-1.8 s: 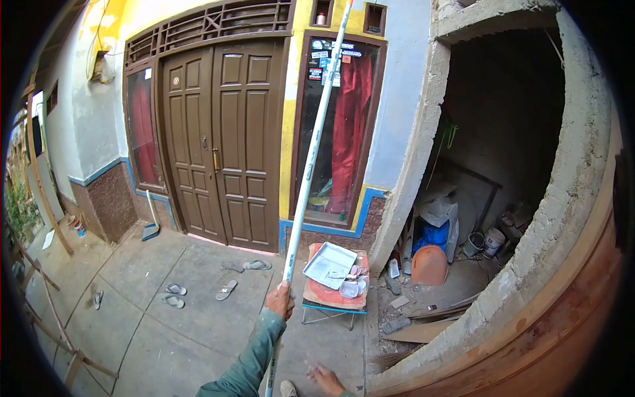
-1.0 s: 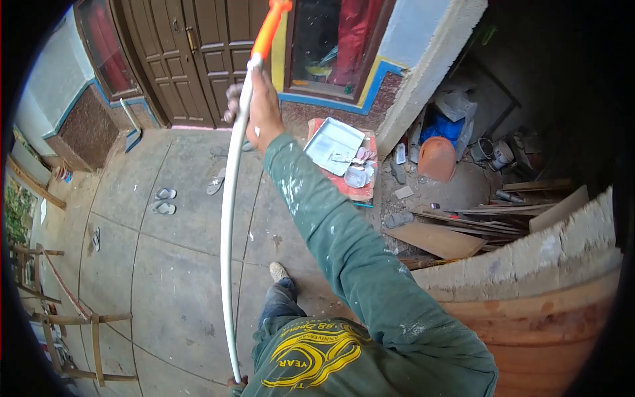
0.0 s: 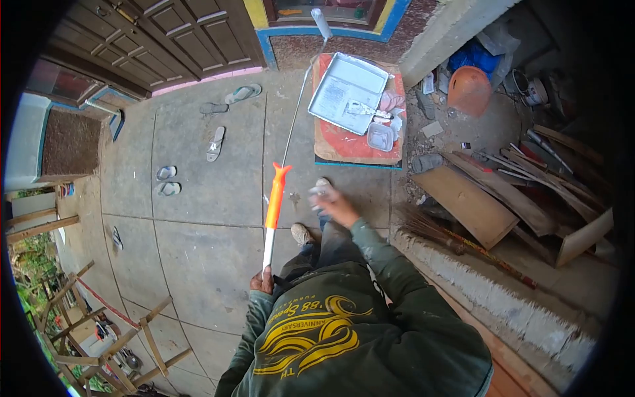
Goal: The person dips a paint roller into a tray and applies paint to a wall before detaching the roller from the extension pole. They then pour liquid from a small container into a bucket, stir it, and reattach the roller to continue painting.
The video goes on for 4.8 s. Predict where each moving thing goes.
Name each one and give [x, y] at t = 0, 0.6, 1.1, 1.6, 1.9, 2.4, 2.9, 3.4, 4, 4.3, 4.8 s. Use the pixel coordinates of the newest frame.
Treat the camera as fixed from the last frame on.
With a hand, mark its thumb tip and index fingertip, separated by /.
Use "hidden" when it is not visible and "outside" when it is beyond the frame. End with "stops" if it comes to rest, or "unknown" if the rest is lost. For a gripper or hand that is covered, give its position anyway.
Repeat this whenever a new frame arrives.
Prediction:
long white extension pole: [268, 256] [277, 312] [287, 319] [306, 323] [307, 325] [304, 323] [297, 286] [289, 287] [275, 294] [273, 288] [263, 278]
paint roller with orange handle: [285, 159] [313, 139] [308, 150] [310, 157] [309, 156] [311, 161] [309, 179] [322, 183] [319, 179] [306, 179] [300, 184]
small clear plastic container: [380, 137] [380, 136] [360, 101] [339, 87] [332, 86] [338, 90] [381, 167] [369, 220] [368, 227] [365, 222] [336, 222]
left hand: [267, 268]/[270, 280] [277, 275]/[279, 294] [277, 280]/[281, 301] [289, 279]/[291, 300] [291, 277]/[292, 299] [291, 282]/[291, 301] [279, 262]/[278, 280] [286, 258]/[283, 253] [280, 244]/[279, 247] [272, 238]/[271, 241] [290, 331]/[298, 330]
right hand: [316, 198]/[313, 193] [389, 146]/[389, 145] [375, 106]/[377, 99] [350, 83]/[351, 79] [343, 82]/[346, 80] [348, 84]/[350, 84] [399, 173]/[406, 170] [390, 225]/[391, 224] [387, 231]/[391, 231] [385, 225]/[387, 219] [354, 216]/[354, 208]

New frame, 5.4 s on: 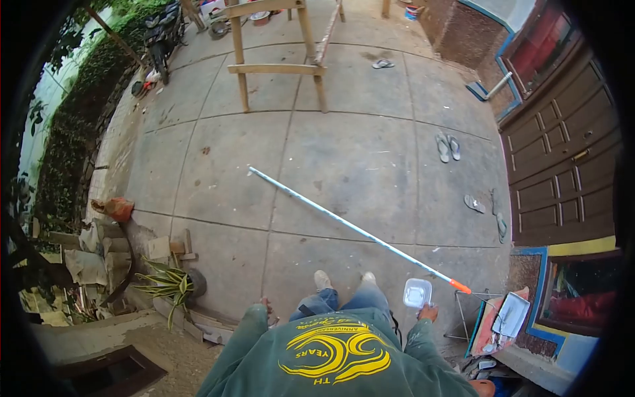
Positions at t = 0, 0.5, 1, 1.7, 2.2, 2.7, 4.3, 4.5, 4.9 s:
small clear plastic container: [417, 293] [368, 223] [309, 167] [331, 179] [395, 115] [414, 97] outside outside outside
left hand: [264, 297]/[269, 303] [216, 245]/[221, 251] [192, 216]/[196, 225] [222, 135]/[224, 144] [284, 96]/[285, 101] [314, 77]/[312, 81] outside stops
right hand: [426, 306]/[429, 307] [375, 233]/[384, 235] [313, 173]/[326, 176] [337, 188]/[341, 193] [401, 123]/[402, 125] [420, 101]/[423, 104] outside outside outside

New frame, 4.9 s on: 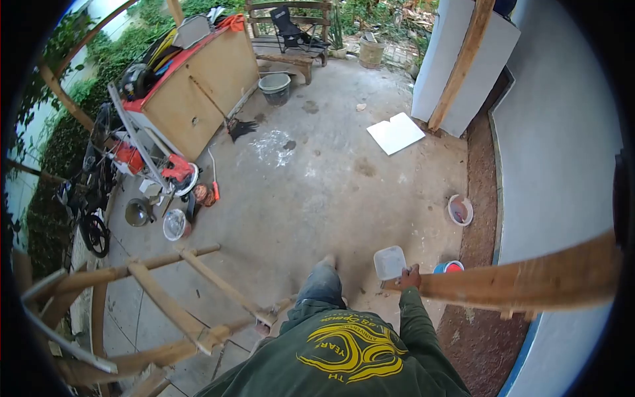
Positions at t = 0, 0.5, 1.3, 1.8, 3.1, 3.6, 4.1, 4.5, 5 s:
small clear plastic container: [390, 263] [437, 232] [467, 205] [454, 212] hidden hidden [322, 341] [302, 372] outside
left hand: [276, 310]/[278, 306] [302, 192]/[304, 197] [324, 182]/[323, 189] [319, 179]/[316, 184] unknown
right hand: [406, 270]/[412, 267] [441, 241]/[445, 244] [471, 209]/[476, 213] [458, 214]/[460, 216] unknown

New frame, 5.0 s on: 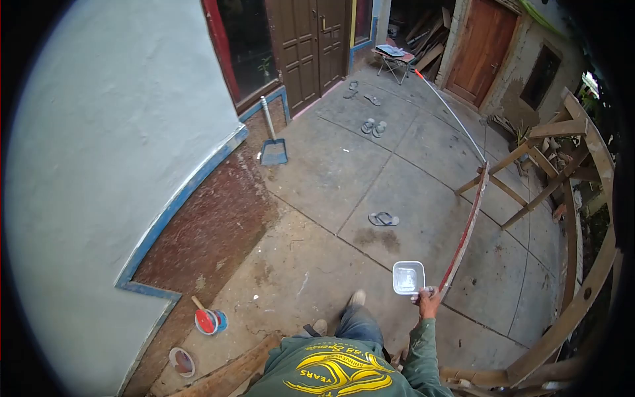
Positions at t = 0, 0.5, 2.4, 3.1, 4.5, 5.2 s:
small clear plastic container: [408, 277] [437, 180] [433, 58] [428, 47] [410, 49] [407, 53]
left hand: [241, 369]/[250, 369] [300, 243]/[301, 245] [398, 104]/[397, 105] [402, 79]/[401, 81] [438, 70]/[438, 73] [429, 81]/[427, 83]
right hand: [423, 288]/[425, 289] [449, 193]/[451, 195] [440, 62]/[441, 63] [433, 50]/[434, 51] [414, 51]/[415, 51] [415, 54]/[415, 56]

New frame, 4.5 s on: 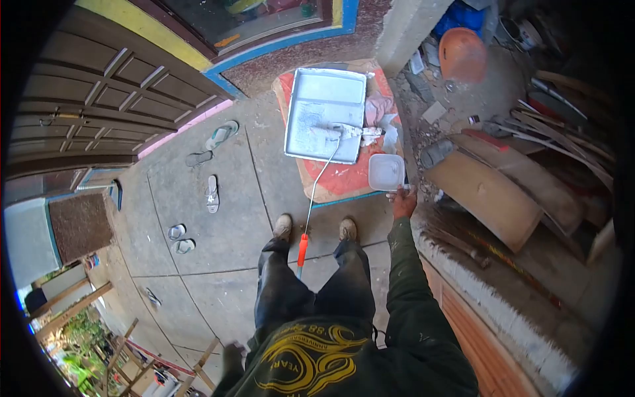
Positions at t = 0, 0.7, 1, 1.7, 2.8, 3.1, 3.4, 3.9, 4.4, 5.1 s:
long white extension pole: [299, 273] [299, 273] [299, 273] [284, 336] [176, 313] [33, 297] hidden [82, 95] [110, 84] [159, 112]
paint roller with orange handle: [311, 203] [311, 203] [311, 203] [277, 250] [374, 93] [346, 187] [326, 180] [286, 177] [262, 193] [269, 169]
small clear plastic container: [386, 172] [387, 159] stops
left hand: [237, 340]/[237, 337] [288, 289]/[283, 286] [299, 278]/[290, 272] [287, 310]/[284, 308] [122, 297]/[128, 304] unknown
right hand: [398, 186]/[405, 184] [407, 183]/[405, 183] [339, 232]/[342, 229] [261, 284]/[268, 288] [298, 183]/[314, 196] [333, 233]/[340, 241] [317, 231]/[323, 238] [274, 225]/[279, 237] [262, 244]/[263, 256] [276, 210]/[276, 225]

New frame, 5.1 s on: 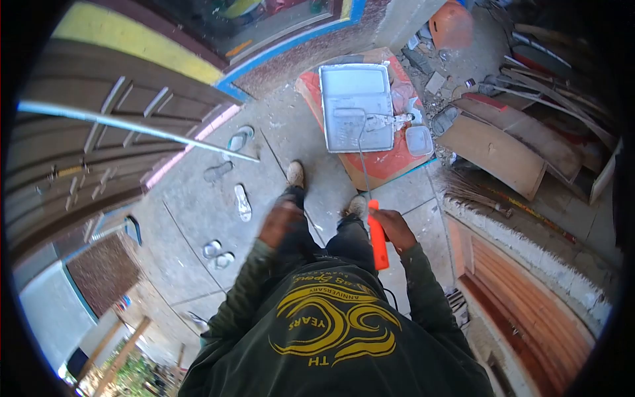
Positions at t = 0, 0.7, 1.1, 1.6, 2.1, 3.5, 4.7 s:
paint roller with orange handle: [366, 179] [348, 188] [356, 205] [365, 203] [365, 205] [366, 207] [367, 212]
small clear plastic container: [419, 140] [419, 140] [419, 142] [413, 136] [366, 99] [352, 99] [358, 99]
left hand: [282, 208]/[289, 202] [346, 239]/[344, 231] [359, 256]/[357, 251] [372, 252]/[370, 246] [371, 248]/[369, 242] [371, 249]/[368, 243] [374, 254]/[370, 248]
right hand: [373, 212]/[370, 224] [428, 166]/[430, 170] [430, 144]/[437, 139] [426, 136]/[427, 132] [380, 104]/[382, 95] [366, 100]/[366, 90] [373, 105]/[375, 96]

